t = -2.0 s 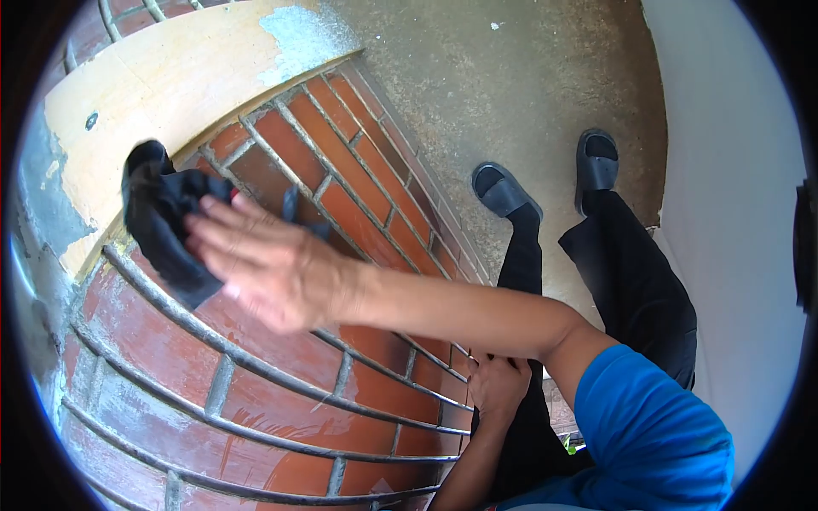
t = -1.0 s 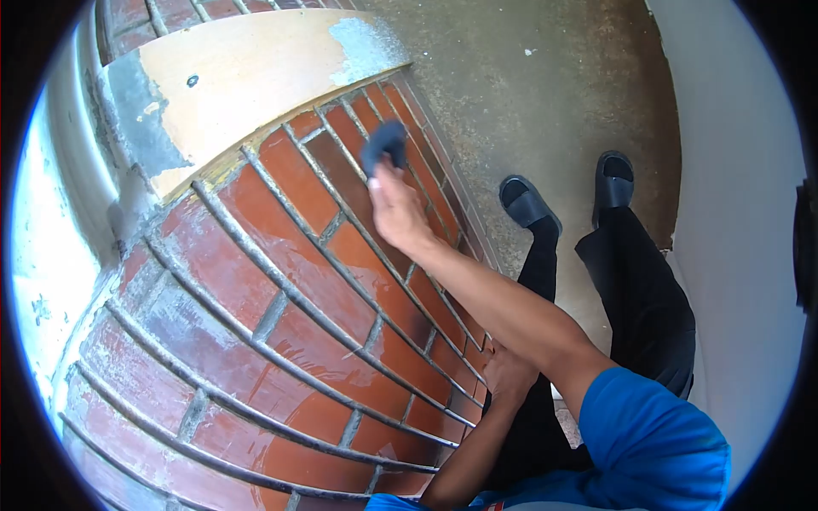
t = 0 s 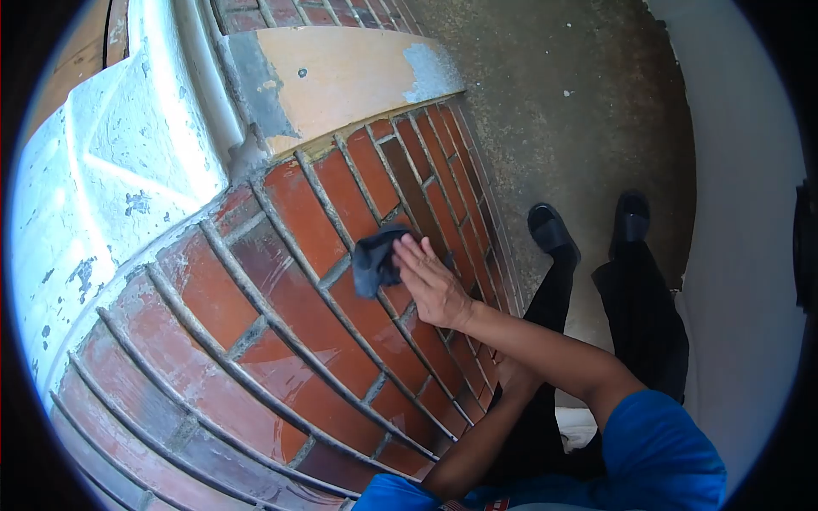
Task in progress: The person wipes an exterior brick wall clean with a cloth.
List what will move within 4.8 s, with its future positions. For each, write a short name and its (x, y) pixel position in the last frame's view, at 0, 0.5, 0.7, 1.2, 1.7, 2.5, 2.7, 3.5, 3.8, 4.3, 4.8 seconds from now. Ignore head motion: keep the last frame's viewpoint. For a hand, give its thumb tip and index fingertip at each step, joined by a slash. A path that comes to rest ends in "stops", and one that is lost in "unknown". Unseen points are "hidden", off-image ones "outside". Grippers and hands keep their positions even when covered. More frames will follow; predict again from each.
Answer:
dark gray cloth: (381, 259) (441, 225) (496, 297) (495, 250) (204, 380) (297, 264) (446, 332) (345, 437) hidden (272, 339) hidden
left hand: (549, 363)/(530, 340) (548, 357)/(529, 340) (548, 366)/(536, 347) (541, 363)/(525, 348) (528, 357)/(516, 336) (507, 409)/(502, 382) (507, 415)/(500, 397) outside/(442, 493) (443, 499)/(451, 482) (436, 496)/(442, 479) (435, 496)/(440, 476)
right hand: (410, 280)/(394, 259) (441, 271)/(440, 246) (481, 296)/(485, 289) (484, 258)/(488, 245) (262, 429)/(215, 423) (331, 327)/(305, 293) (432, 363)/(433, 339) (307, 445)/(312, 386) unknown

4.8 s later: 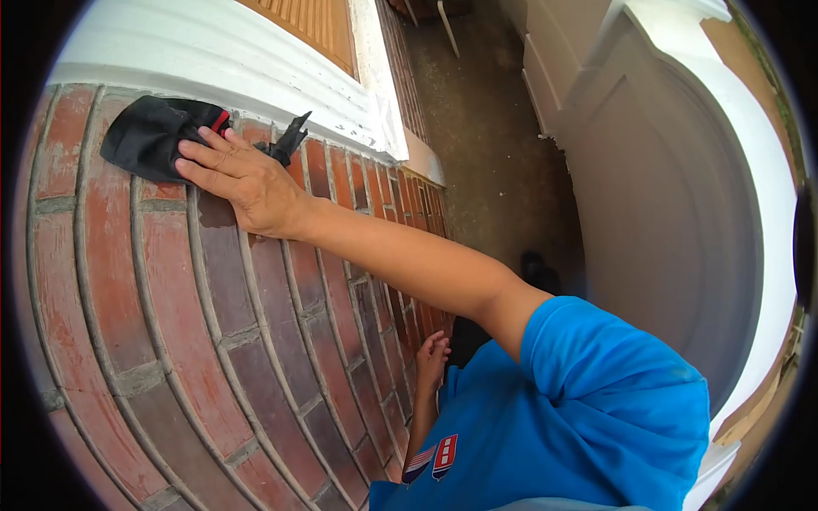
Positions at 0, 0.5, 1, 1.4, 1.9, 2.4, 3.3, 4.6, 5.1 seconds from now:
dark gray cloth: (166, 138) (419, 270) (556, 233) (613, 264) (614, 263) (556, 237) (638, 234) (657, 224) (651, 221)
left hand: (441, 341)/(441, 332) (452, 330)/(454, 325) (471, 302)/(470, 296) (612, 495)/(630, 477) unknown
right hand: (228, 185)/(185, 159) (428, 279)/(420, 273) (560, 239)/(552, 231) (611, 250)/(607, 244) (614, 254)/(610, 250) (569, 258)/(559, 248) (592, 304)/(589, 290) (606, 286)/(598, 273) (607, 282)/(599, 270)

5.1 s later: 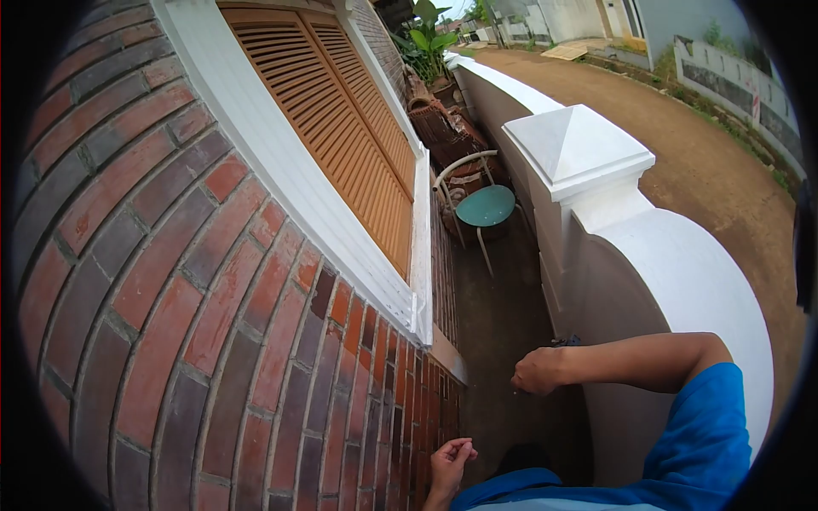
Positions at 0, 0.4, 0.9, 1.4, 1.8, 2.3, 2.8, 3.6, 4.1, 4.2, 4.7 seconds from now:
dark gray cloth: (560, 342) (570, 324) (580, 313) (582, 315) (580, 316) (549, 363) stops
left hand: (469, 444)/(471, 440) (530, 439)/(533, 429) (690, 394)/(686, 392) (697, 359)/(686, 366) (669, 400)/(670, 392) (541, 441)/(534, 441) (460, 491)/(461, 489) stops
right hand: (530, 385)/(528, 382) (537, 364)/(528, 361) (541, 349)/(534, 343) (541, 350)/(537, 345) (542, 352)/(537, 346) (544, 358)/(537, 353) stops

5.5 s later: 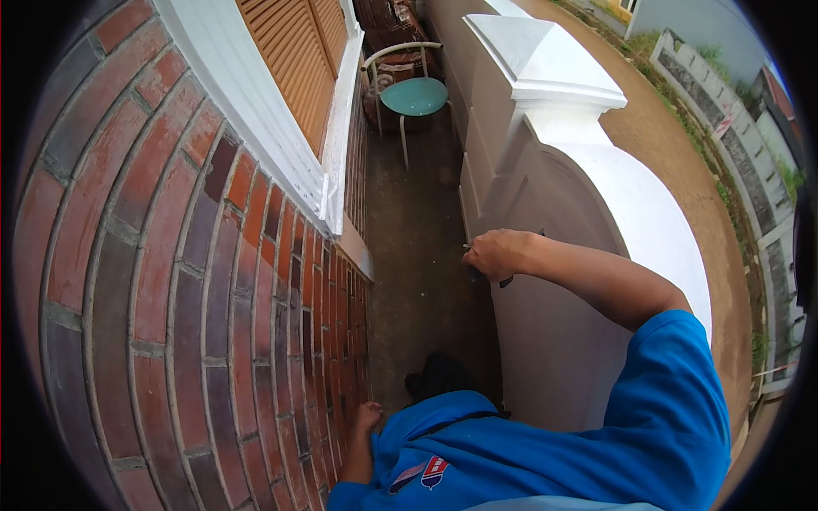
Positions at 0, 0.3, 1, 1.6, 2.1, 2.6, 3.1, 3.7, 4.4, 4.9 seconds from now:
left hand: (380, 411)/(379, 407) (381, 411)/(380, 406) (385, 406)/(382, 413) (375, 399)/(379, 403) (378, 405)/(368, 392) (380, 404)/(374, 396) stops

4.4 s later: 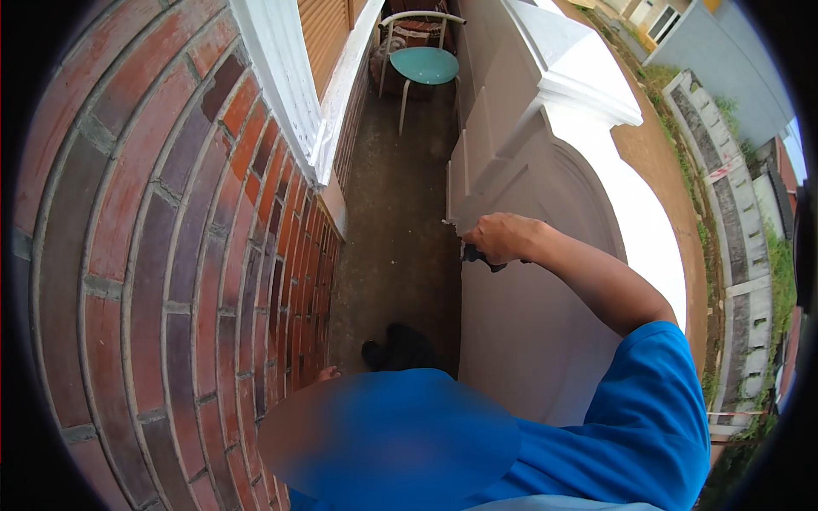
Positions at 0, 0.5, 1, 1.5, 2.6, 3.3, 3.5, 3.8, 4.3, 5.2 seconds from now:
dark gray cloth: (482, 257) (482, 258) (483, 257) (484, 257) (484, 242) (471, 239) (471, 243) stops
left hand: (339, 374)/(335, 367) (338, 373)/(334, 366) (339, 373)/(335, 366) (339, 372)/(334, 365) (339, 378)/(335, 370) (342, 381)/(338, 371) (341, 382)/(338, 372) (340, 382)/(337, 372) (340, 382)/(337, 372) (343, 382)/(344, 385)
right hand: (491, 251)/(481, 246) (490, 254)/(481, 247) (488, 251)/(483, 246) (490, 253)/(482, 248) (488, 229)/(484, 230) (476, 234)/(476, 227) (479, 234)/(478, 227) (478, 235)/(478, 230) (480, 239)/(482, 236) (484, 243)/(480, 234)

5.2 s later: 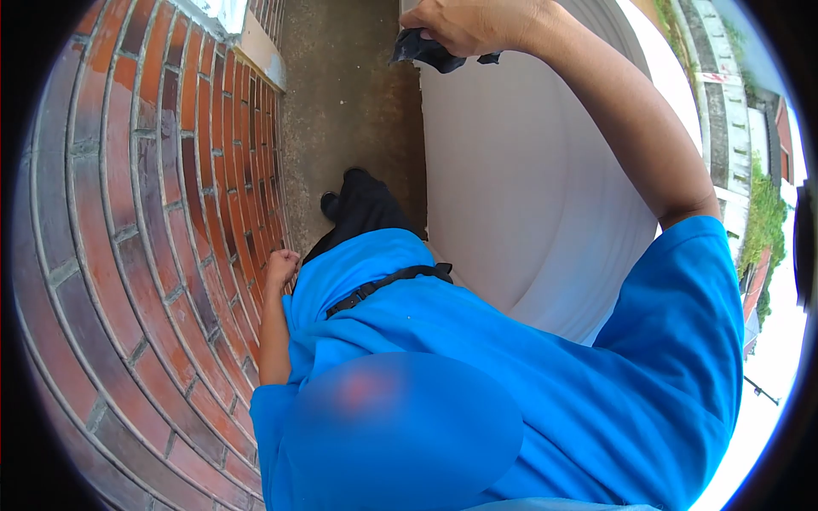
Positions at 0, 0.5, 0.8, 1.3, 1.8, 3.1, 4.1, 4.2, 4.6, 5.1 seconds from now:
dark gray cloth: (427, 51) (426, 52) (424, 51) (424, 50) (409, 61) hidden hidden hidden hidden hidden
left hand: (296, 255)/(298, 257) (298, 256)/(295, 257) (298, 260)/(297, 258) (279, 240)/(279, 241) (239, 203)/(223, 187) unknown
right hand: (444, 46)/(438, 34) (443, 36)/(428, 36) (434, 34)/(435, 36) (444, 39)/(437, 34) (423, 47)/(418, 45) unknown

